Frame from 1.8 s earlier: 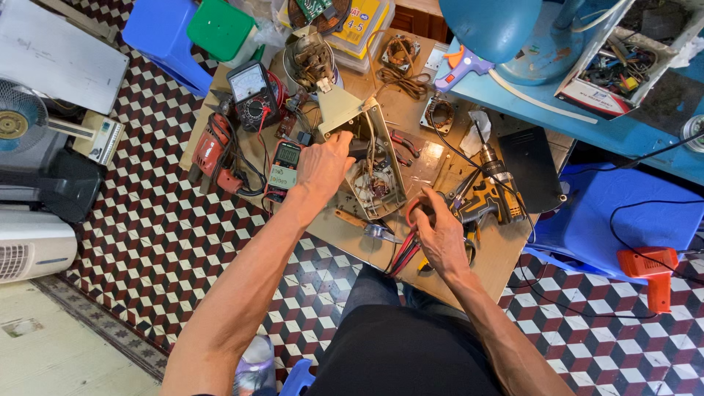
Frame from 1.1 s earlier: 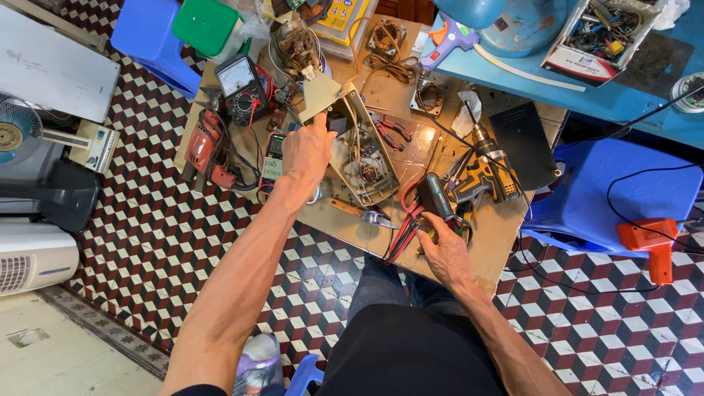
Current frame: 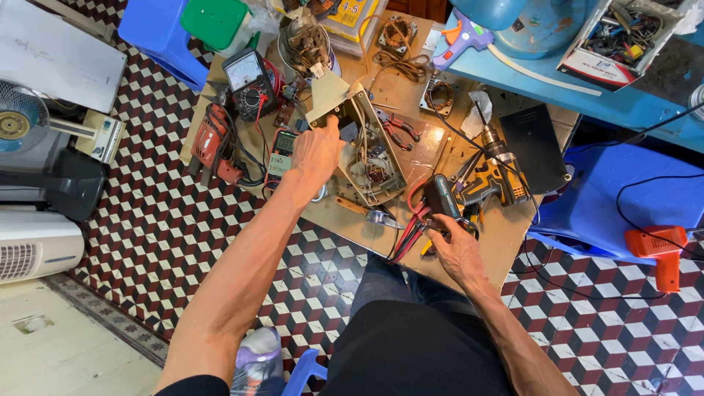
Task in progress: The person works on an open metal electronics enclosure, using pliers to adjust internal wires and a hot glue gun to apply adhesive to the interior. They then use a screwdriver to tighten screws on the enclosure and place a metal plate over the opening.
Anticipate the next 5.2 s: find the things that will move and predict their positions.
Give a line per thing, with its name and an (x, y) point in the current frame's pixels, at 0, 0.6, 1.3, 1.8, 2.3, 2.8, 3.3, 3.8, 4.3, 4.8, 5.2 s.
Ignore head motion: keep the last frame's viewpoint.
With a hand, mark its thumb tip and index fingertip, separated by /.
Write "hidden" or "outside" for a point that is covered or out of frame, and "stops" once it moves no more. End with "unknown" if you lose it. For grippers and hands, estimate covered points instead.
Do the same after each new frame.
left hand: (342, 142)/(330, 130) (340, 142)/(331, 135) (328, 137)/(327, 127) (340, 140)/(337, 115) (350, 201)/(353, 195) (380, 228)/(378, 230) (374, 220)/(381, 221) (303, 193)/(310, 176) outside/(307, 7) (306, 22)/(314, 26) (299, 124)/(305, 131)
right hand: (430, 232)/(434, 217) (434, 233)/(437, 218) (436, 235)/(439, 220) (437, 235)/(439, 221) (437, 235)/(439, 219) (430, 250)/(432, 236) (423, 246)/(425, 231) (402, 211)/(397, 225) (391, 169)/(393, 162) (377, 159)/(371, 162) (367, 167)/(366, 168)

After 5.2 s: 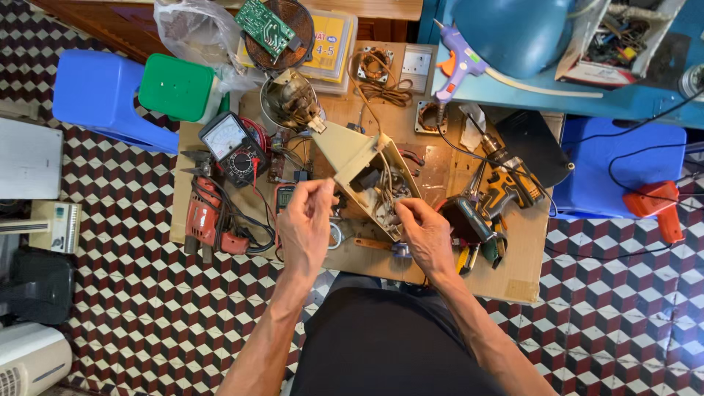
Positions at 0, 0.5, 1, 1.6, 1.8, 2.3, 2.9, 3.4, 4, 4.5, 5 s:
left hand: (329, 187)/(331, 190) (357, 205)/(350, 202) (356, 182)/(349, 158) (355, 180)/(343, 158) (355, 179)/(342, 163) (354, 179)/(341, 162) (357, 175)/(345, 154) (344, 122)/(335, 126) outside outside outside
right hand: (400, 206)/(395, 206) (412, 227)/(406, 225) (410, 231)/(402, 228) (411, 235)/(403, 232) (411, 235)/(403, 233) (411, 236)/(403, 234) (412, 234)/(404, 233) (399, 191)/(392, 202) (329, 30)/(326, 33) outside outside

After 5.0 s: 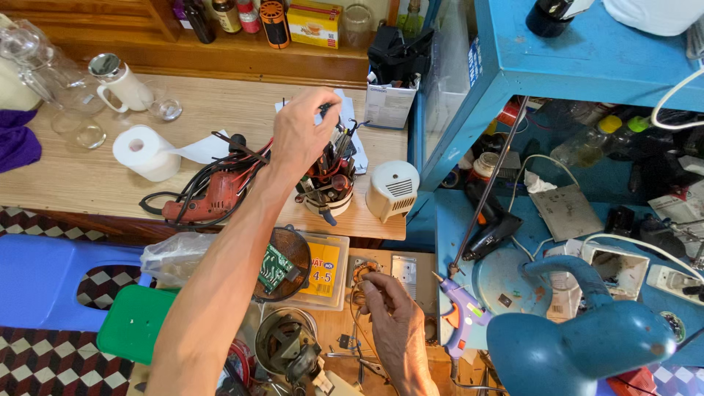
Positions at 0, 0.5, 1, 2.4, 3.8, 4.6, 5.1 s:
left hand: (337, 107)/(335, 100) outside outside outside outside outside outside
right hand: (367, 286)/(365, 280) outside outside outside outside outside outside

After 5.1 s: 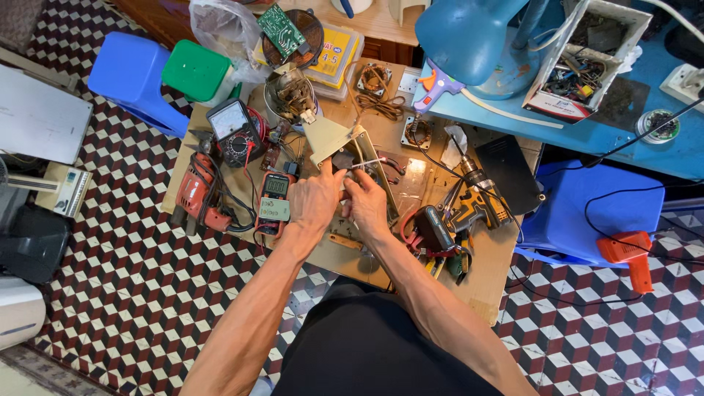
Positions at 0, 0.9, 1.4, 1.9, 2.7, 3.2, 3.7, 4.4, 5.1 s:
white cable tie: (364, 164) (356, 169) (356, 180) (358, 183) (358, 180) (357, 177) stops
left hand: (343, 173)/(326, 164) (341, 177)/(326, 160) (345, 181)/(331, 172) (346, 183)/(333, 171) (343, 182)/(334, 166) (342, 181)/(338, 162) (354, 174)/(353, 171) (353, 172)/(354, 166) (350, 173)/(349, 173)
right hand: (346, 180)/(345, 166) (347, 184)/(347, 196) (352, 196)/(352, 199) (356, 198)/(357, 197) (357, 194)/(361, 194) (361, 186)/(368, 190) (361, 178)/(364, 185) (364, 176)/(361, 174) (365, 175)/(360, 174)

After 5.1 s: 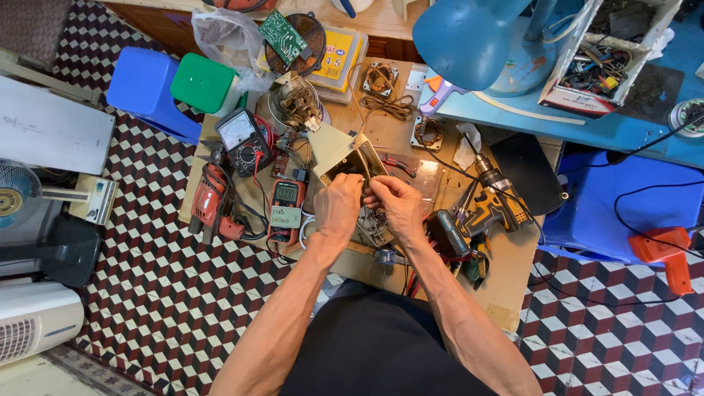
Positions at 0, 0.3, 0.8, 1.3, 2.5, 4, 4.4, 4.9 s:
left hand: (360, 181)/(358, 181) (359, 180)/(356, 179) (360, 179)/(357, 180) (361, 179)/(357, 178) (362, 180)/(359, 182) (368, 189)/(367, 190) (372, 207)/(369, 186) (384, 196)/(393, 194)
right hand: (376, 182)/(370, 181) (370, 186)/(364, 179) (366, 186)/(365, 185) (368, 185)/(366, 186) (369, 184)/(367, 186) (382, 176)/(385, 175) (382, 176)/(388, 173) (381, 190)/(383, 184)

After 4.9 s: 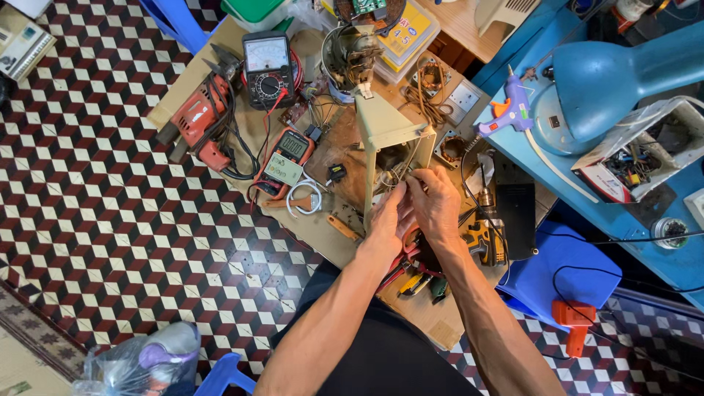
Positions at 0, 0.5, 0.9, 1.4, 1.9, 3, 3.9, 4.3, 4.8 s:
white cable tie: hidden hidden hidden hidden (416, 183) (396, 177) (397, 170) (395, 171) (393, 174)
left hand: (400, 186)/(405, 187) (396, 177)/(400, 177) (397, 173)/(401, 173) (399, 175)/(400, 172) (396, 169)/(399, 172) (381, 172)/(390, 175) (390, 172)/(391, 174) (390, 167)/(394, 172) (385, 168)/(386, 167)
right hand: (410, 179)/(414, 175) (405, 179)/(410, 177) (403, 180)/(411, 180) (400, 181)/(409, 180) (424, 190)/(430, 191) (402, 181)/(403, 178) (397, 176)/(403, 178) (391, 181)/(405, 176) (396, 185)/(408, 184)

